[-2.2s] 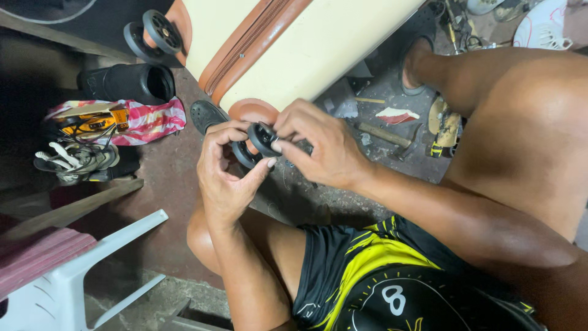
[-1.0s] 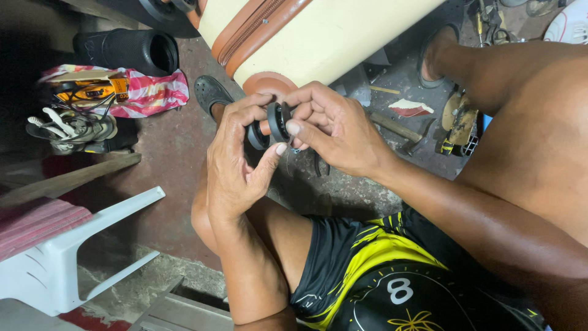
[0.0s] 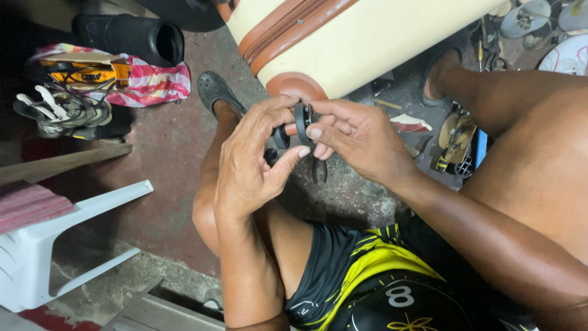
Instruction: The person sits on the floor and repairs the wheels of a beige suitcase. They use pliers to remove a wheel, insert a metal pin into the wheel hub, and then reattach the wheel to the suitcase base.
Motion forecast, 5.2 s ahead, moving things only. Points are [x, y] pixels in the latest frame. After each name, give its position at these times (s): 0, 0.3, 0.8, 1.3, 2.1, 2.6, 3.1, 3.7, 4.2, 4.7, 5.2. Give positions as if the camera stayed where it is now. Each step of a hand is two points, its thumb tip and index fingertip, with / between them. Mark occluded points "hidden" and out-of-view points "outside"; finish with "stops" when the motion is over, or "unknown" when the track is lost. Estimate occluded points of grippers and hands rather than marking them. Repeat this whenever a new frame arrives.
black twin-wheel suitcase caster: [292, 129] [290, 128] [293, 127] [293, 128] [281, 129] [282, 127] [281, 126] [279, 127] [277, 126] [282, 128] [285, 132]
black plastic hub cap: [309, 119] [310, 118] [308, 123] [316, 110] [346, 94] [332, 108] [329, 115] [340, 115] [345, 111] [318, 114] [310, 121]
left hand: [309, 149]/[292, 116] [307, 148]/[288, 116] [308, 147]/[292, 115] [303, 145]/[287, 114] [285, 138]/[273, 120] [286, 133]/[273, 115] [287, 130]/[273, 114] [283, 135]/[266, 112] [282, 135]/[265, 112] [290, 139]/[273, 113] [292, 140]/[278, 115]
right hand: [312, 132]/[304, 103] [315, 134]/[317, 123] [316, 127]/[319, 119] [316, 121]/[306, 95] [333, 107]/[325, 83] [328, 120]/[314, 98] [323, 127]/[310, 101] [326, 138]/[308, 94] [334, 133]/[324, 87] [319, 130]/[311, 102] [312, 142]/[310, 126]

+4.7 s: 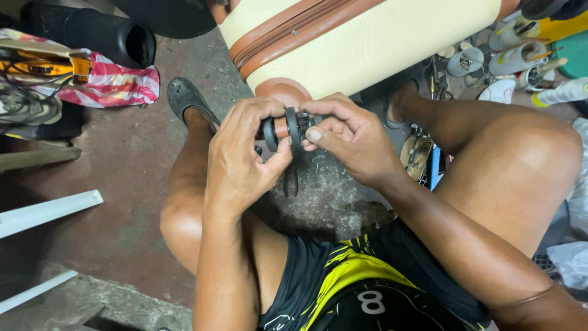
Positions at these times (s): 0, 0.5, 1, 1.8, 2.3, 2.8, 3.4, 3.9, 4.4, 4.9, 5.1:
black plastic hub cap: [304, 124] [301, 129] [301, 128] [317, 128] hidden hidden [304, 179] stops
small metal hex key: hidden hidden hidden hidden hidden hidden [318, 150] [362, 177] [428, 143] [412, 154] [395, 144]
left hand: [288, 140]/[277, 112] [289, 141]/[281, 114] [289, 142]/[283, 117] [290, 144]/[284, 122] [285, 136]/[277, 121] [293, 135]/[287, 110] [220, 129]/[221, 127] [313, 161]/[307, 158] [312, 150]/[308, 148] [322, 150]/[320, 144] [317, 142]/[316, 143]
right hand: [312, 135]/[305, 109] [306, 145]/[306, 130] [307, 143]/[306, 127] [324, 145]/[312, 114] [332, 179]/[336, 174] [314, 162]/[320, 162] [320, 158]/[325, 158] [374, 185]/[363, 177] [438, 153]/[436, 138] [420, 159]/[417, 149] [404, 148]/[400, 142]

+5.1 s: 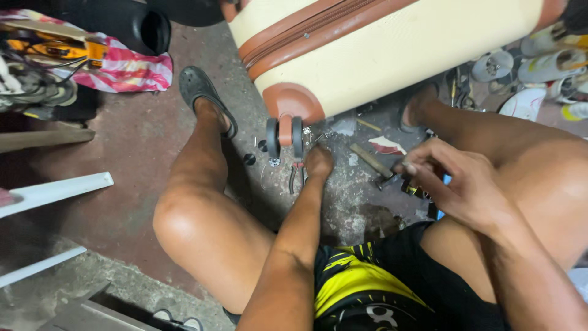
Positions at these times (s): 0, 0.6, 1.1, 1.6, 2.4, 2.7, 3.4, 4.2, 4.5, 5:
black twin-wheel suitcase caster: [285, 134] [285, 134] [285, 134] [285, 134] [284, 136] [289, 136] [293, 132] [296, 130] [288, 129] [281, 136]
small metal hex key: [404, 165] [337, 138] [302, 141] [291, 142] [308, 140] hidden hidden hidden hidden [306, 146]
small metal hex key: hidden [239, 126] [247, 153] [246, 140] [262, 138] [258, 148] [263, 142] [269, 140] hidden hidden
left hand: [326, 146]/[325, 147] [233, 133]/[241, 129] [238, 144]/[243, 140] [239, 143]/[244, 142] [258, 145]/[259, 135] [252, 153]/[255, 141] [256, 147]/[260, 143] [264, 141]/[271, 146] [254, 138]/[267, 149] [249, 141]/[263, 137]
right hand: [414, 170]/[410, 162] [342, 147]/[343, 142] [309, 146]/[307, 143] [296, 147]/[294, 145] [309, 142]/[308, 141] [314, 132]/[315, 131] [318, 131]/[322, 131] [319, 126]/[324, 125] [309, 137]/[311, 143] [300, 159]/[297, 147]

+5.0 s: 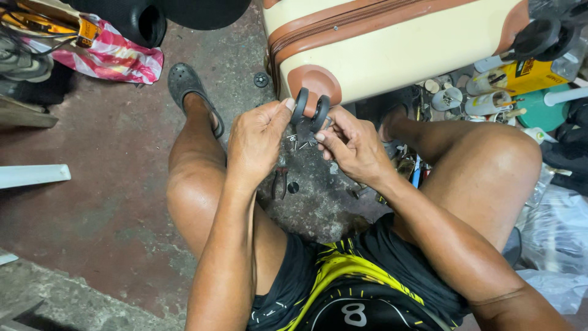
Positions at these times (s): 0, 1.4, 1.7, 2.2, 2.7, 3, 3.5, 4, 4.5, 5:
black twin-wheel suitcase caster: [311, 109] [312, 106] [312, 106] [318, 106] [329, 84] [336, 82] [307, 100] [314, 96] [318, 97] [317, 103]
small metal hex key: [327, 123] [339, 104] [343, 98] [352, 91] [358, 86] [361, 84] [347, 90] [326, 99] [328, 100] [333, 109]
small metal hex key: hidden [295, 107] [296, 108] [302, 108] [312, 108] [317, 107] [303, 116] [288, 126] [287, 125] [278, 121]
left hand: [291, 102]/[296, 105] [290, 110]/[292, 102] [288, 113]/[292, 104] [297, 114]/[299, 107] [308, 93]/[309, 93] [311, 89]/[312, 101] [286, 105]/[290, 114] [288, 102]/[289, 114] [289, 100]/[290, 114] [284, 102]/[283, 116]
right hand: [320, 134]/[318, 124] [344, 108]/[332, 102] [347, 102]/[336, 100] [353, 101]/[343, 99] [358, 90]/[353, 87] [357, 84]/[346, 90] [336, 108]/[329, 111] [334, 107]/[330, 106] [333, 106]/[329, 109] [336, 113]/[338, 105]

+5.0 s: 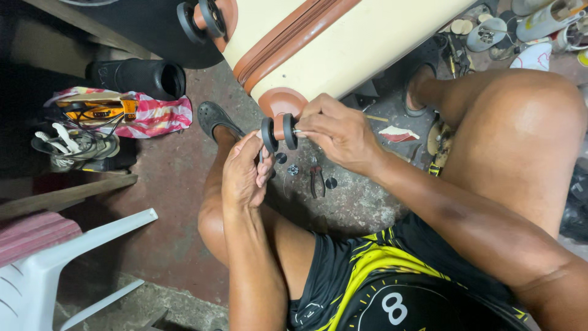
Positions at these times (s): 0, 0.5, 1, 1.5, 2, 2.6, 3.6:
small metal hex key: [261, 154] [258, 152] [249, 148] [257, 154] stops
right hand: [304, 132]/[301, 125] [299, 126]/[293, 124] [297, 137]/[300, 113] [307, 151]/[297, 145] [308, 136]/[303, 128] [303, 128]/[301, 123] [307, 146]/[294, 143]

